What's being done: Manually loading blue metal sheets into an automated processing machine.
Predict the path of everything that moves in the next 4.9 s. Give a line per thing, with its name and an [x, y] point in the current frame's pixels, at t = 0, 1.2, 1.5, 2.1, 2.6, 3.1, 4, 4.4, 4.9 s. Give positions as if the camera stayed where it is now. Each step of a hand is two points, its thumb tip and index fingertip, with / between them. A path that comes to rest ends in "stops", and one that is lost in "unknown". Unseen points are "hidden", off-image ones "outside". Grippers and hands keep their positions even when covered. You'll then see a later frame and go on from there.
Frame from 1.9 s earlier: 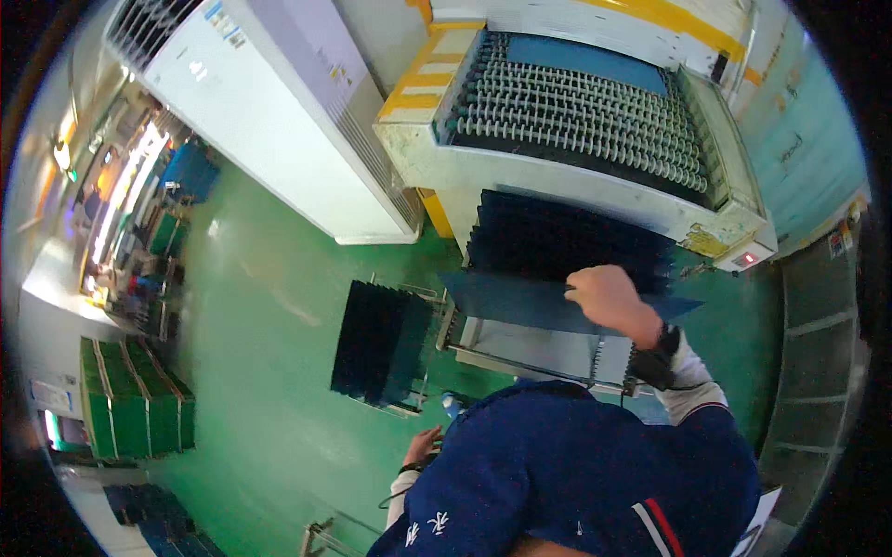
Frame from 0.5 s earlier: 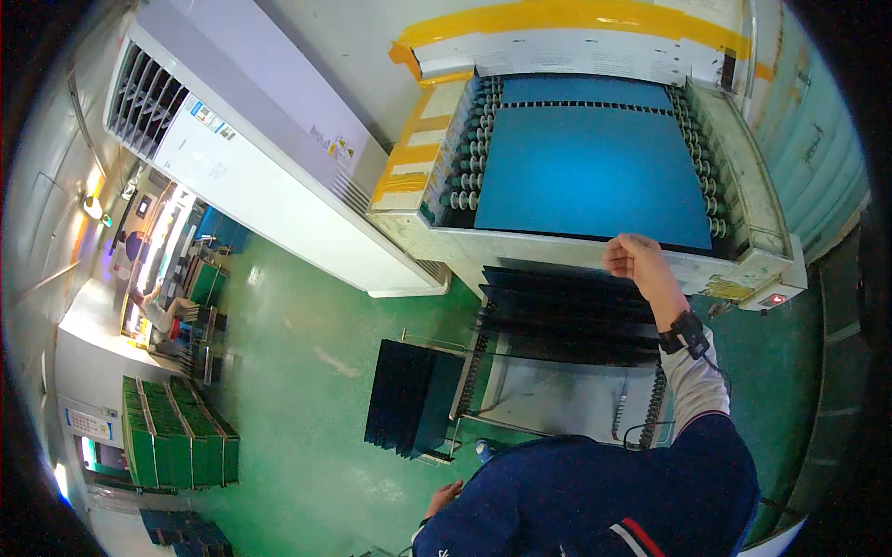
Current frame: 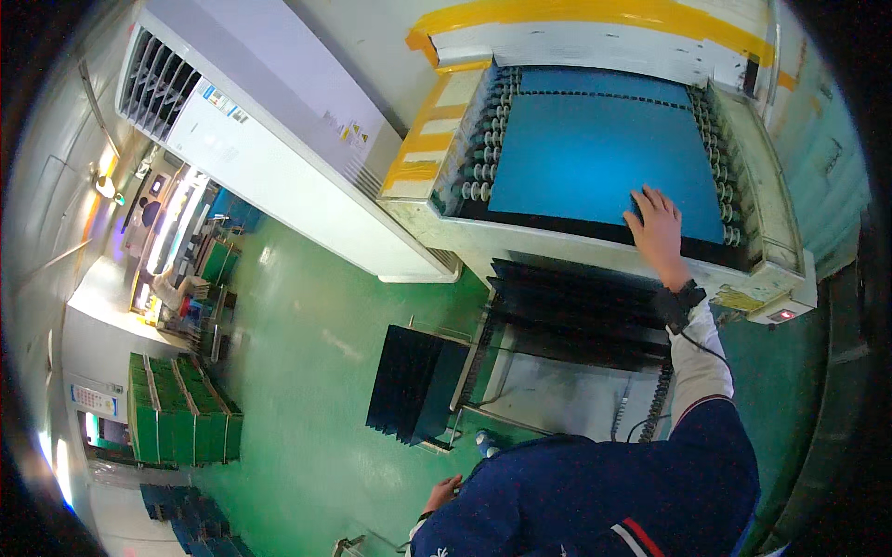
blue metal sheet: [602, 160] [541, 176] stops
left hand: [460, 478]/[461, 478] [468, 477]/[470, 475] [461, 470]/[462, 467] [444, 482]/[447, 470] [365, 436]/[364, 426] [315, 366]/[322, 354] [300, 357]/[304, 350] stops
right hand: [631, 216]/[639, 193] [578, 311]/[573, 299] [584, 377]/[581, 354] [595, 372]/[593, 350] [553, 379]/[551, 366] [331, 451]/[312, 442] [329, 471]/[308, 464] [320, 459]/[297, 453] [331, 457]/[311, 455]

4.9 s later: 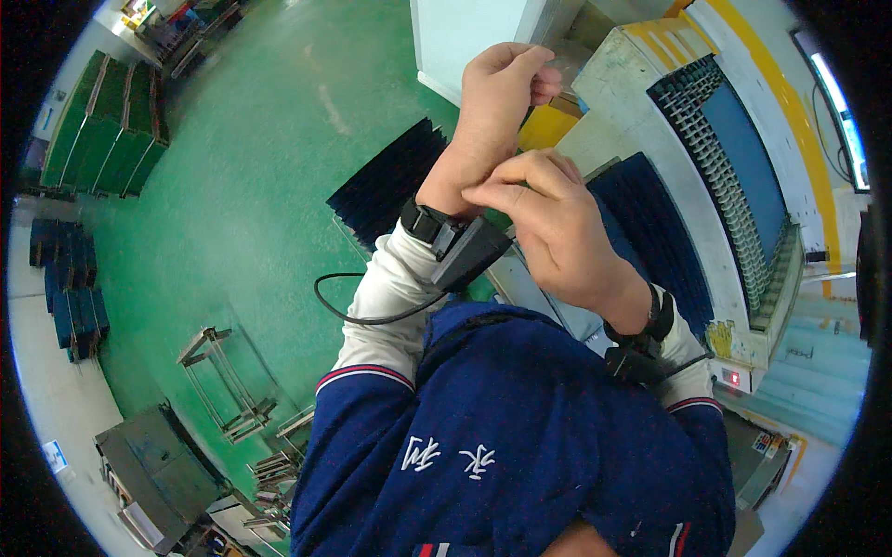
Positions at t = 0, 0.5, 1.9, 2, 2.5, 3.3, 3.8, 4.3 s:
left hand: [540, 56]/[549, 58] [541, 59]/[549, 64] [466, 13]/[486, 63] [459, 10]/[474, 64] [445, 12]/[451, 74] [482, 31]/[491, 87] [545, 51]/[561, 99] [535, 55]/[556, 102]
right hand: [524, 215]/[486, 191] [528, 208]/[492, 180] [494, 207]/[455, 183] [488, 199]/[452, 169] [488, 198]/[452, 170] [538, 245]/[515, 213] [597, 271]/[586, 238] [572, 273]/[576, 255]

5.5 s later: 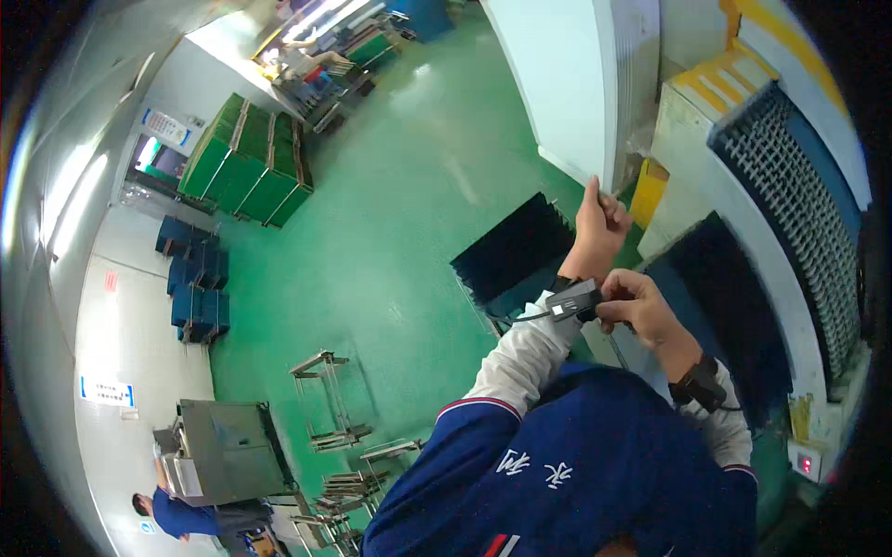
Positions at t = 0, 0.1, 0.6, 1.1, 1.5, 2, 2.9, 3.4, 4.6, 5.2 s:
left hand: [592, 179]/[600, 204] [588, 187]/[595, 210] [618, 208]/[619, 232] [589, 205]/[597, 221] [576, 189]/[586, 205] [591, 177]/[599, 198] [608, 274]/[606, 295] [536, 287]/[537, 300] [508, 352]/[513, 359] [497, 360]/[501, 366]
right hand: [599, 311]/[606, 304] [603, 298]/[608, 292] [605, 299]/[608, 294] [602, 302]/[603, 293] [596, 291]/[595, 280] [612, 298]/[615, 298] [701, 386]/[713, 367] [705, 368]/[712, 352] [713, 356]/[723, 344] [706, 367]/[715, 353]

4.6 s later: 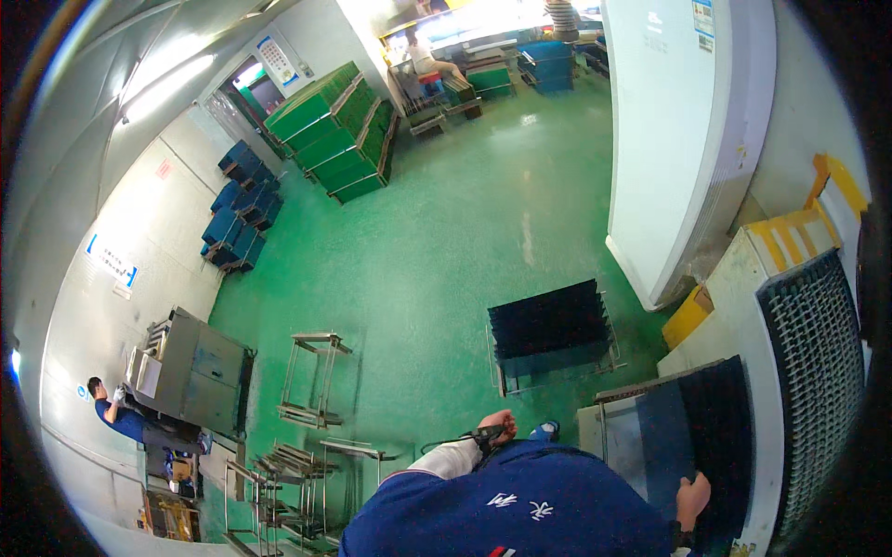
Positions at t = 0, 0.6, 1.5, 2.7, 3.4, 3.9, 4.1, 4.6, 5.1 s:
blue metal sheet: [666, 446] [659, 450] [704, 465] [836, 403] [845, 388] [847, 370] [849, 385] [841, 364] [841, 364]
left hand: [510, 409]/[510, 417] [495, 412]/[497, 419] [506, 398]/[504, 403] [495, 398]/[493, 405] [504, 403]/[504, 411] [496, 411]/[495, 419] [508, 412]/[505, 420] [517, 404]/[518, 411] [518, 394]/[517, 400]
right hand: [684, 483]/[697, 476] [674, 491]/[688, 481] [733, 531]/[753, 526] [813, 428]/[808, 424] [811, 417]/[821, 414] [819, 400]/[829, 396] [822, 408]/[832, 405] [720, 462]/[730, 450] [688, 478]/[698, 474]

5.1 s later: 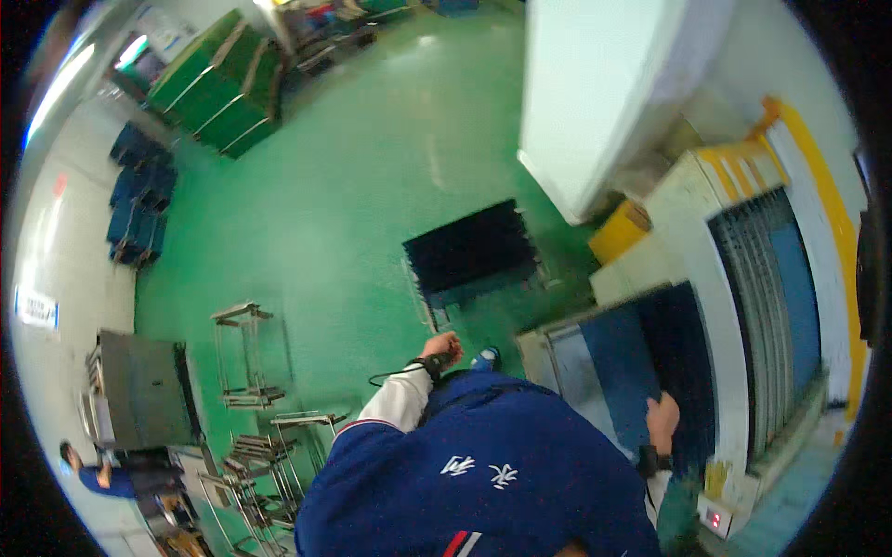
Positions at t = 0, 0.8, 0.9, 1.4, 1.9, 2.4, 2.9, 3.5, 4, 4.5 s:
blue metal sheet: [623, 369] [626, 361] [626, 360] [621, 362] [667, 389] [759, 368] [765, 357] [782, 346] [784, 346] [786, 334]
left hand: [453, 334]/[454, 341] [447, 334]/[447, 341] [447, 337]/[447, 344] [452, 348]/[452, 354] [465, 351]/[465, 358] [466, 349]/[466, 356] [457, 347]/[457, 355] [452, 351]/[453, 359] [451, 354]/[451, 362] [449, 361]/[450, 370]
right hand: [651, 402]/[660, 396] [656, 401]/[667, 392] [655, 401]/[666, 392] [650, 405]/[661, 396] [707, 445]/[722, 435] [735, 452]/[740, 443] [727, 401]/[716, 398] [739, 380]/[731, 372] [739, 373]/[732, 367] [666, 397]/[674, 387]

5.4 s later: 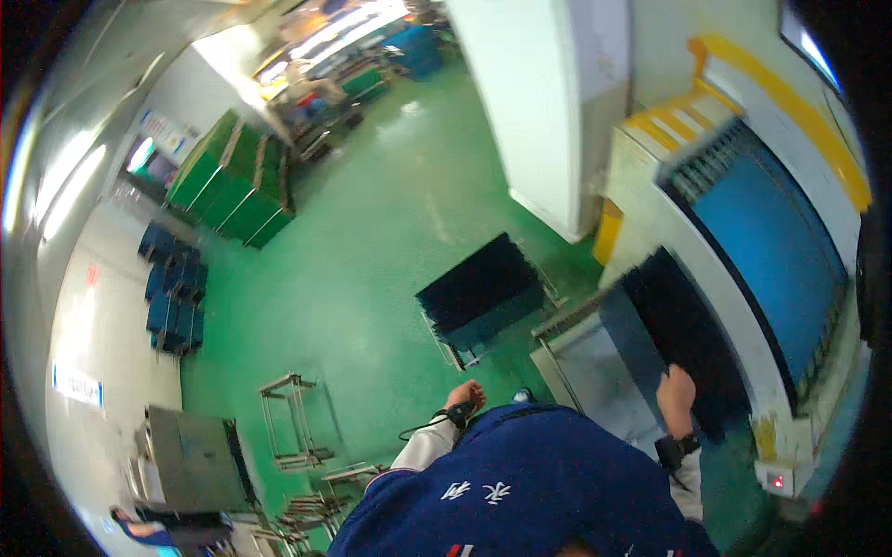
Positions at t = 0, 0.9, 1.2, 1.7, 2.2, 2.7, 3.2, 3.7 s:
blue metal sheet: [637, 348] [627, 355] [609, 350] [625, 357] [617, 355] [625, 348] stops
left hand: [475, 382]/[474, 388] [472, 384]/[472, 386] [472, 385]/[472, 386] [476, 390]/[473, 386] [473, 378]/[474, 382] [465, 384]/[468, 388] [461, 391]/[459, 396] [455, 388]/[455, 395]
right hand: [665, 377]/[672, 372] [673, 372]/[686, 370] [670, 366]/[688, 362] [681, 366]/[701, 364] [677, 365]/[697, 359] [683, 365]/[701, 352] [683, 368]/[696, 359] [681, 366]/[697, 358]

